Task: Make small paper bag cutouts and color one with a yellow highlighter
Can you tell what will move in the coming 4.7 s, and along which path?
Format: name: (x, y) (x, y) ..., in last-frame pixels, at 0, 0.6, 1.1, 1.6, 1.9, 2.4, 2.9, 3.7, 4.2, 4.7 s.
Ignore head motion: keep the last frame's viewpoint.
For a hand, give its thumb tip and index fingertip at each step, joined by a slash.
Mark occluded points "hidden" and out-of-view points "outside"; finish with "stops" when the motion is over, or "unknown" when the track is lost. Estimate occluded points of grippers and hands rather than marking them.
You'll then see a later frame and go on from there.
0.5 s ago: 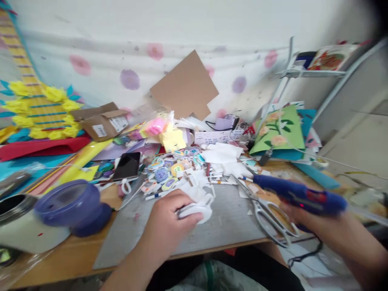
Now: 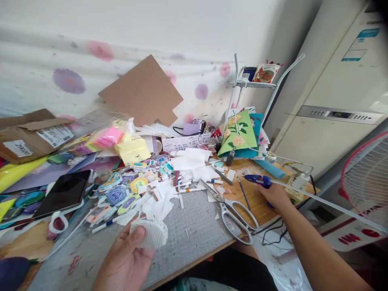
long translucent glue stick: (327, 204) (274, 194) stops
small white paper bag cutout: (150, 234) (172, 281) (155, 264) (162, 255) (161, 257) (117, 254) (84, 258) outside outside outside
small white paper scrap: hidden hidden hidden hidden hidden hidden (147, 238) (127, 237) (135, 264) (140, 268)
left hand: (147, 225)/(145, 214) outside/(165, 278) (151, 264)/(154, 247) (159, 243)/(159, 237) (157, 246)/(158, 239) (110, 251)/(111, 236) (86, 257)/(79, 258) (79, 289)/(81, 288) outside outside
right hand: (257, 182)/(262, 186) (208, 260)/(204, 242) (189, 241)/(186, 241) (193, 238)/(184, 238) (191, 248)/(176, 249) (215, 217)/(210, 212) (161, 235)/(153, 239) (136, 235)/(132, 241) (138, 258)/(138, 264) (148, 257)/(144, 269)

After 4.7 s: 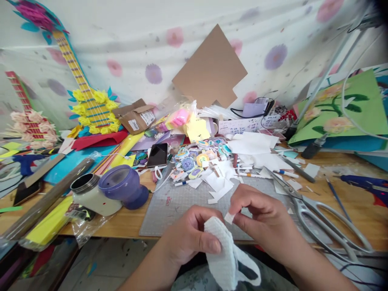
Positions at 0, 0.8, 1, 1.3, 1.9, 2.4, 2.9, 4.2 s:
small white paper bag cutout: (222, 252) (216, 251) (218, 243) (224, 209) (233, 207) (236, 216) (239, 219) (241, 231)
thin blue paintbrush: (337, 198) (337, 198) (337, 198) (337, 198) (329, 188) (339, 191) (350, 215) (303, 205)
small white paper scrap: (229, 217) (225, 225) (223, 219) (235, 213) (252, 203) (258, 213) hidden hidden
left hand: (223, 253)/(221, 246) (219, 246)/(217, 242) (222, 239)/(222, 233) (225, 204)/(220, 197) (236, 210)/(232, 205) (237, 218)/(236, 215) (244, 224)/(243, 223) (244, 225)/(238, 233)
right hand: (231, 213)/(232, 220) (247, 221)/(220, 224) (255, 214)/(237, 204) (330, 195)/(320, 193) (329, 195)/(336, 197) (340, 203)/(337, 210) (301, 220)/(296, 218) (269, 212)/(266, 215)

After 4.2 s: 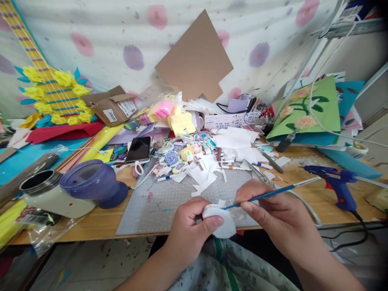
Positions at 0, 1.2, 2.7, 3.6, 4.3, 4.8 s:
small white paper bag cutout: (219, 221) (208, 199) (204, 202) (207, 202) (213, 224) (165, 192)
thin blue paintbrush: (273, 193) (327, 228) (248, 187) (248, 186) (240, 200) (285, 186)
left hand: (222, 215)/(217, 223) (209, 195)/(207, 193) (212, 200)/(207, 191) (205, 199)/(203, 196) (209, 223)/(200, 222) (163, 190)/(156, 194)
right hand: (245, 201)/(241, 204) (254, 213)/(249, 212) (218, 205)/(222, 205) (226, 199)/(223, 188) (224, 210)/(228, 212) (279, 180)/(257, 180)

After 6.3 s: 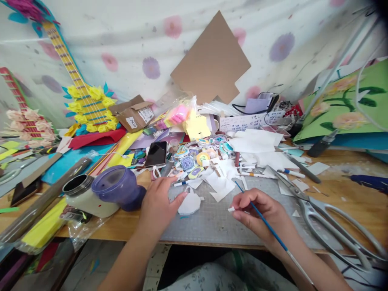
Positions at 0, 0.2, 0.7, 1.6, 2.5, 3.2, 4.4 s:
thin blue paintbrush: (273, 233) (277, 234) (294, 244) (278, 246) (264, 230) (264, 234) (260, 238)
small white paper strip: (231, 209) (235, 213) (242, 217) (237, 220) (232, 210) stops
left hand: (188, 193)/(184, 184) (226, 215)/(223, 209) (244, 218)/(238, 222) (235, 220)/(236, 226) (272, 254)/(263, 272) (259, 250)/(248, 274) (259, 248)/(247, 273)
right hand: (233, 210)/(244, 210) (238, 214)/(246, 214) (250, 220)/(259, 219) (245, 220)/(249, 218) (259, 211)/(251, 206) (269, 220)/(273, 228) (274, 216)/(271, 227)

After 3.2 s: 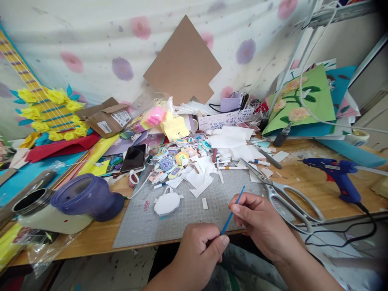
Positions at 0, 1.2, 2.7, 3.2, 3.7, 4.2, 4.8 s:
thin blue paintbrush: (229, 220) (226, 225) (221, 228) stops
left hand: (226, 235)/(218, 259) (226, 234)/(216, 258) (220, 240)/(211, 266) (223, 244)/(204, 256) (223, 224)/(225, 241) (219, 233)/(213, 246) (216, 238)/(212, 251)
right hand: (230, 207)/(235, 213) (234, 203)/(235, 213) (237, 205)/(233, 210) (239, 205)/(234, 212) (235, 207)/(231, 211) (233, 211)/(228, 214) (234, 212)/(228, 218)

